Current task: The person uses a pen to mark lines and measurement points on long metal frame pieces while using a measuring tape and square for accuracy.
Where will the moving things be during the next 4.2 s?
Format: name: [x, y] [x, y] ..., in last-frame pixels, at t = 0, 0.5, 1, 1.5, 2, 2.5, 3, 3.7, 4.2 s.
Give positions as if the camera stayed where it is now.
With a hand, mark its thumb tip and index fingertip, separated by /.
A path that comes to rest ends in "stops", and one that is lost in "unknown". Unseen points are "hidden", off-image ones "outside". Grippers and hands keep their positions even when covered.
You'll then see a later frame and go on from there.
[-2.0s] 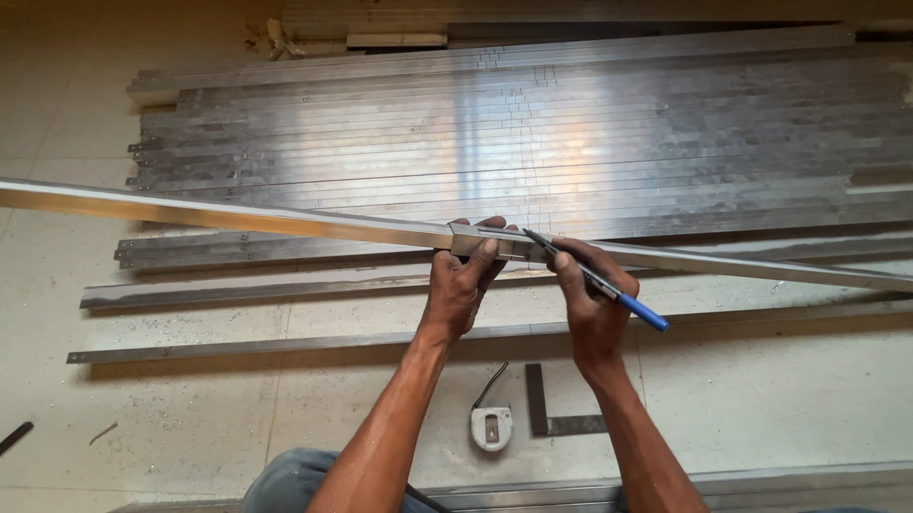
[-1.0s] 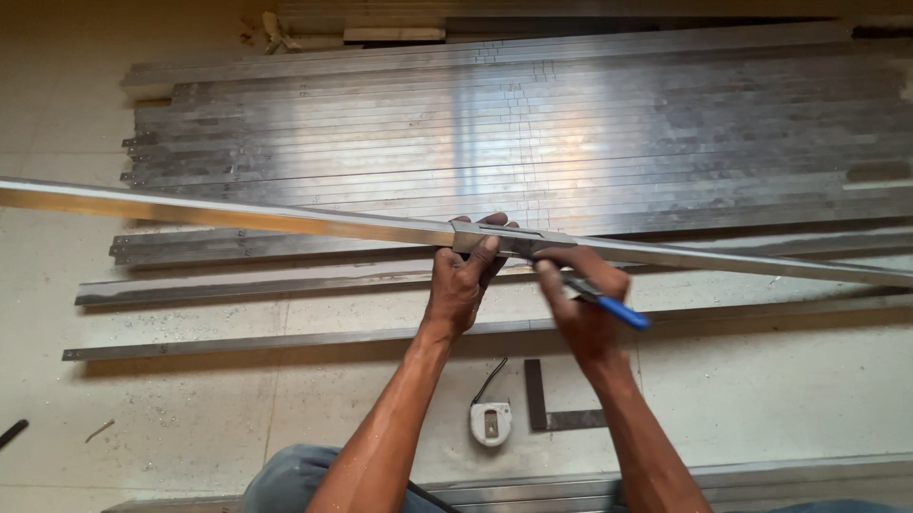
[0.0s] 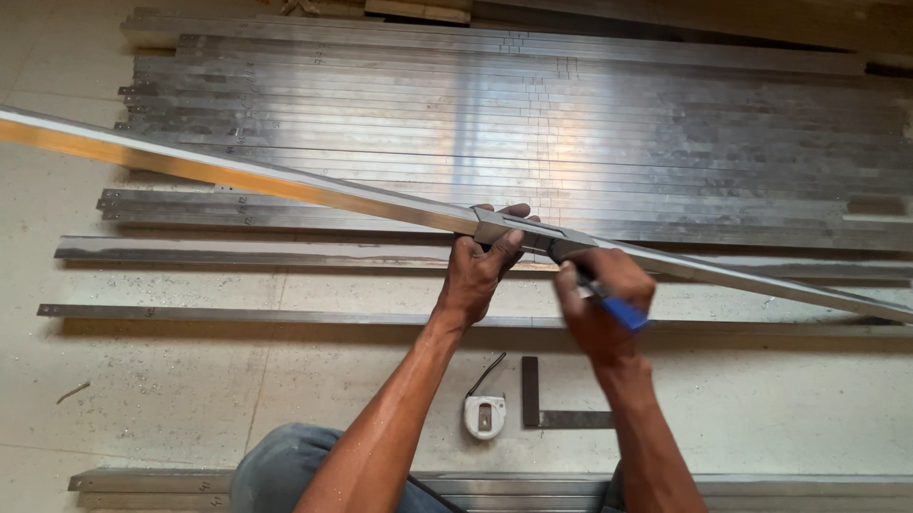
blue-capped marker pen: [599, 294] [622, 197] [601, 188] [603, 195] [634, 187] [599, 169] [599, 192] [616, 168] [612, 257]
long aluminium bar with white stripe: [499, 229] [511, 233] [517, 236] [511, 237] [502, 241] [499, 242] [510, 238] [513, 238] [503, 234]
left hand: [521, 233]/[525, 214] [525, 243]/[522, 219] [532, 248]/[529, 221] [526, 249]/[518, 219] [530, 250]/[528, 229] [539, 257]/[540, 224] [529, 250]/[532, 218] [532, 251]/[522, 218] [521, 244]/[524, 219]
right hand: [574, 258]/[572, 257] [581, 199]/[576, 208] [559, 199]/[555, 209] [575, 218]/[578, 220] [600, 207]/[615, 215] [572, 185]/[573, 195] [558, 213]/[557, 206] [585, 195]/[589, 205] [558, 239]/[555, 219]

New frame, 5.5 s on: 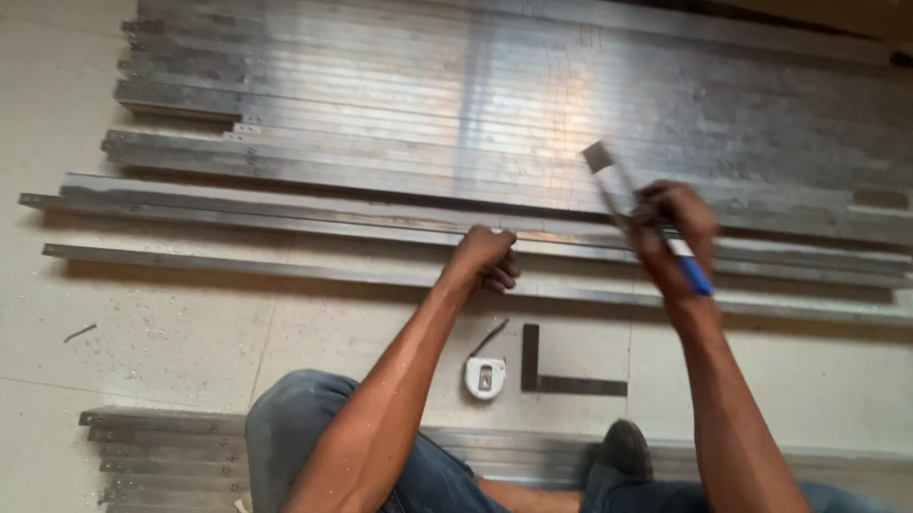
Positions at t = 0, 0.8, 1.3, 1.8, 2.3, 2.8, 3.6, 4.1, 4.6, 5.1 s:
blue-capped marker pen: [676, 249] [601, 295] [586, 272] [595, 249] [582, 251] [584, 253] [580, 253] [650, 250] [603, 259] [604, 258]
slotted metal marking template: [622, 200] [544, 291] [556, 250] [561, 222] [542, 215] stops
long aluminium bar with white stripe: [492, 237] [523, 252] stops
long plain aluminium bar: [511, 289] [515, 288] [527, 243] [533, 212] stops
left hand: [508, 238]/[510, 258] [500, 286]/[510, 279] [510, 243]/[521, 237] [564, 258]/[533, 222] [524, 200]/[531, 197] [527, 200]/[518, 186] [525, 200]/[525, 193] [531, 202]/[531, 198] [536, 203]/[544, 206] [536, 203]/[544, 206]
right hand: [639, 220]/[641, 223] [581, 271]/[585, 255] [570, 255]/[573, 238] [586, 232]/[587, 216] [562, 242]/[571, 206] [563, 241]/[570, 209] [560, 240]/[567, 211] [609, 219]/[585, 212] [563, 231]/[564, 216] [564, 231]/[563, 220]

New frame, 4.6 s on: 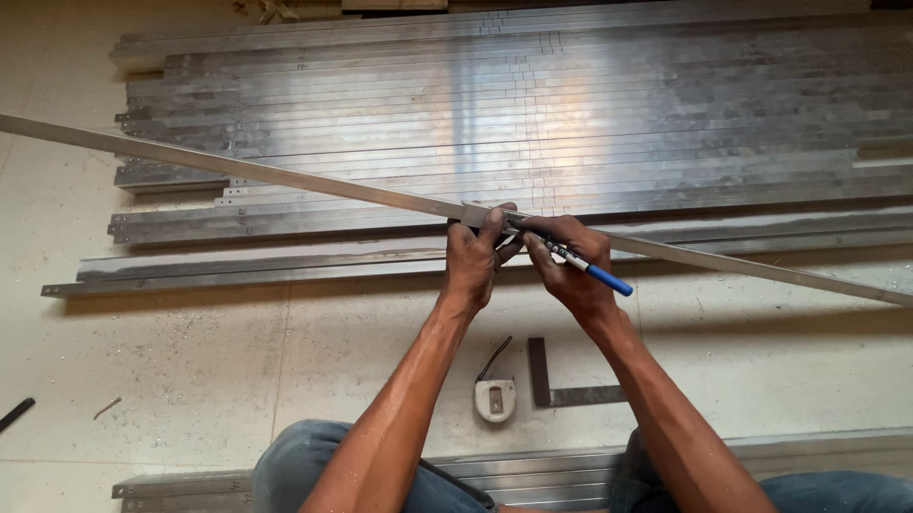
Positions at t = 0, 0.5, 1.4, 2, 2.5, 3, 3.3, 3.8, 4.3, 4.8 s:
blue-capped marker pen: [571, 258] [573, 257] [605, 220] [584, 215] [631, 202] [614, 195] [604, 196] [596, 210] [631, 178] [603, 188]
slotted metal marking template: [511, 222] [511, 223] [518, 221] [519, 221] [521, 220] [523, 225] [531, 221] stops
long plain aluminium bar: [494, 218] [494, 219] [499, 216] [500, 216] [500, 215] [506, 222] [514, 217] stops
left hand: [500, 211]/[511, 212] [500, 211]/[511, 211] [505, 206]/[518, 209] [508, 206]/[520, 215] [509, 206]/[521, 207] [508, 226]/[513, 207] [519, 230]/[520, 210] stops
right hand: [527, 236]/[525, 221] [528, 236]/[526, 224] [553, 218]/[554, 213] [540, 221]/[546, 217] [568, 202]/[565, 197] [564, 200]/[552, 199] [550, 207]/[539, 209] [546, 215]/[542, 206] [590, 201]/[594, 221] [550, 201]/[540, 207]

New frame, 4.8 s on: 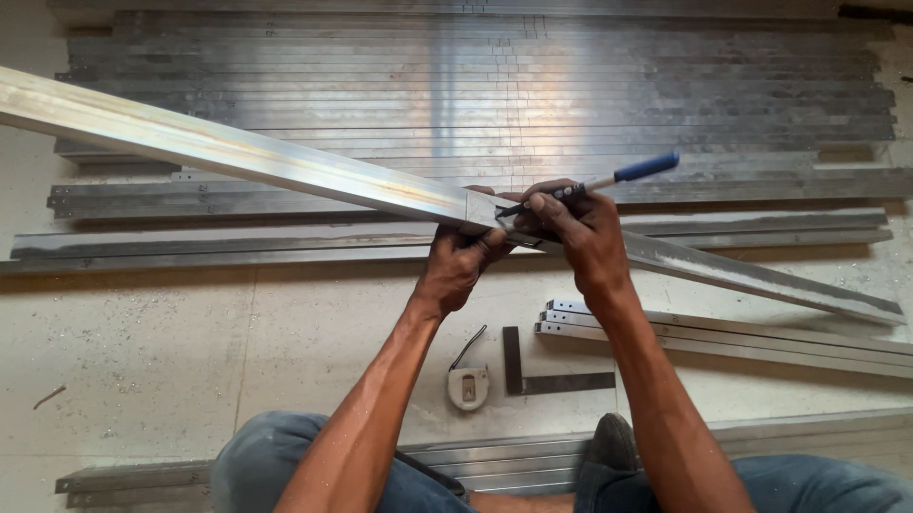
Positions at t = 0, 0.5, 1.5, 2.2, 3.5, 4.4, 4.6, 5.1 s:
blue-capped marker pen: [589, 187] [613, 198] [598, 224] [597, 230] [616, 223] [656, 213] [576, 230] [535, 248]
slotted metal marking template: [518, 219] [519, 220] [556, 214] [588, 208] [583, 195] [605, 167] [504, 180] [448, 214]
long aluminium bar with white stripe: [494, 251] [494, 251] [494, 251] [494, 251] [465, 256] [485, 228] hidden hidden
long plain aluminium bar: [499, 215] [499, 216] [518, 214] [460, 270] [468, 268] [493, 237] hidden hidden
long aluminium bar with white stripe: [499, 234] [499, 234] [499, 234] [499, 234] [470, 239] [483, 216] hidden hidden
bunch of three drilled aluminium bars: [785, 342] [785, 342] [785, 342] [785, 342] [785, 342] [785, 342] [785, 342] outside
left hand: [503, 232]/[494, 199] [501, 232]/[498, 201] [518, 229]/[526, 214] [407, 251]/[424, 259] [430, 293]/[401, 233] [467, 252]/[450, 197] [547, 296]/[541, 243] [615, 340]/[608, 289]
right hand: [535, 199]/[524, 203] [570, 214]/[569, 210] [559, 202]/[553, 188] [576, 234]/[574, 203] [592, 215]/[593, 187] [608, 173]/[618, 151] [544, 207]/[548, 178] [522, 242]/[530, 200]

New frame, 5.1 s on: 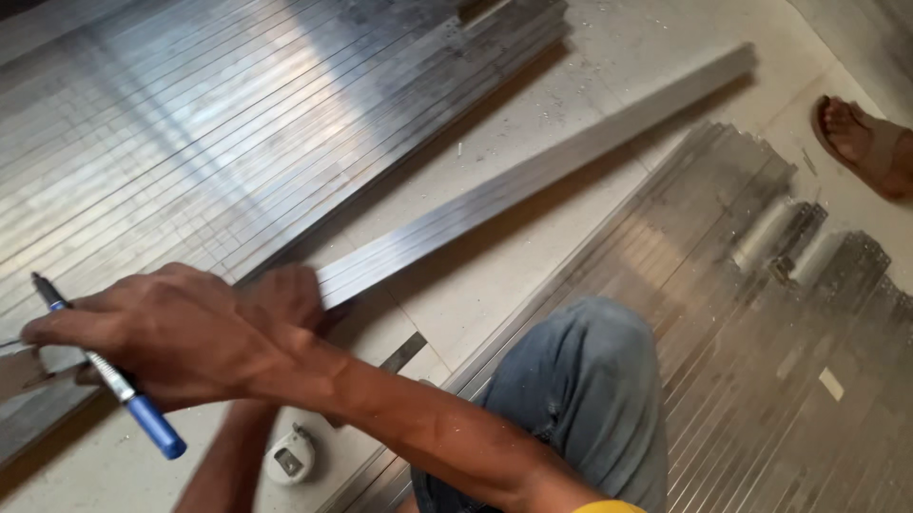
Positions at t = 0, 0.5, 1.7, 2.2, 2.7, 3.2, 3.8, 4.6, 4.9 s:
blue-capped marker pen: [108, 370] [155, 345] [515, 139] [400, 207] [536, 139] [520, 146] hidden hidden [470, 155]
slotted metal marking template: [43, 368] [112, 340] [355, 338] stops
bunch of three drilled aluminium bars: [564, 161] [411, 204] [437, 178] stops
white tape measure: [290, 459] [290, 459] outside [50, 404] [77, 455] [78, 455] [7, 486] [7, 471] [6, 466]
left hand: [389, 305]/[353, 263] [224, 381]/[167, 359] outside [116, 380]/[119, 367] [121, 430]/[110, 431] [123, 430]/[108, 442] [91, 447]/[86, 432] [85, 444]/[84, 424] [63, 460]/[58, 439]
right hand: [75, 384]/[37, 336] [119, 370]/[93, 335] [454, 102]/[428, 111] [363, 197]/[366, 203] [523, 132]/[529, 136] [511, 128]/[517, 131] [284, 161]/[290, 151] [273, 227]/[269, 221] [425, 162]/[411, 153]

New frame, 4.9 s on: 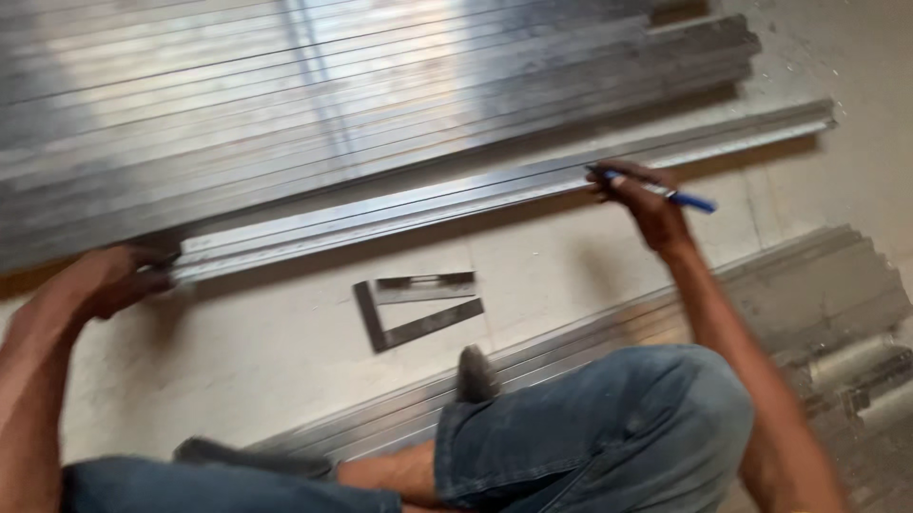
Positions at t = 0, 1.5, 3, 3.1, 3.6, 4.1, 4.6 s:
blue-capped marker pen: [656, 190] [683, 184] [259, 284] [245, 293] [362, 264] stops
bunch of three drilled aluminium bars: [535, 180] [535, 180] [387, 222] [374, 230] stops
white tape measure: [150, 266] [169, 268] outside stops
left hand: [166, 285]/[163, 264] [182, 280]/[161, 272] outside outside outside outside outside
right hand: [613, 178]/[598, 164] [634, 179]/[627, 172] [274, 292]/[228, 258] [266, 306]/[212, 265] [360, 281]/[329, 231] [365, 284]/[329, 233] [368, 283]/[332, 233]

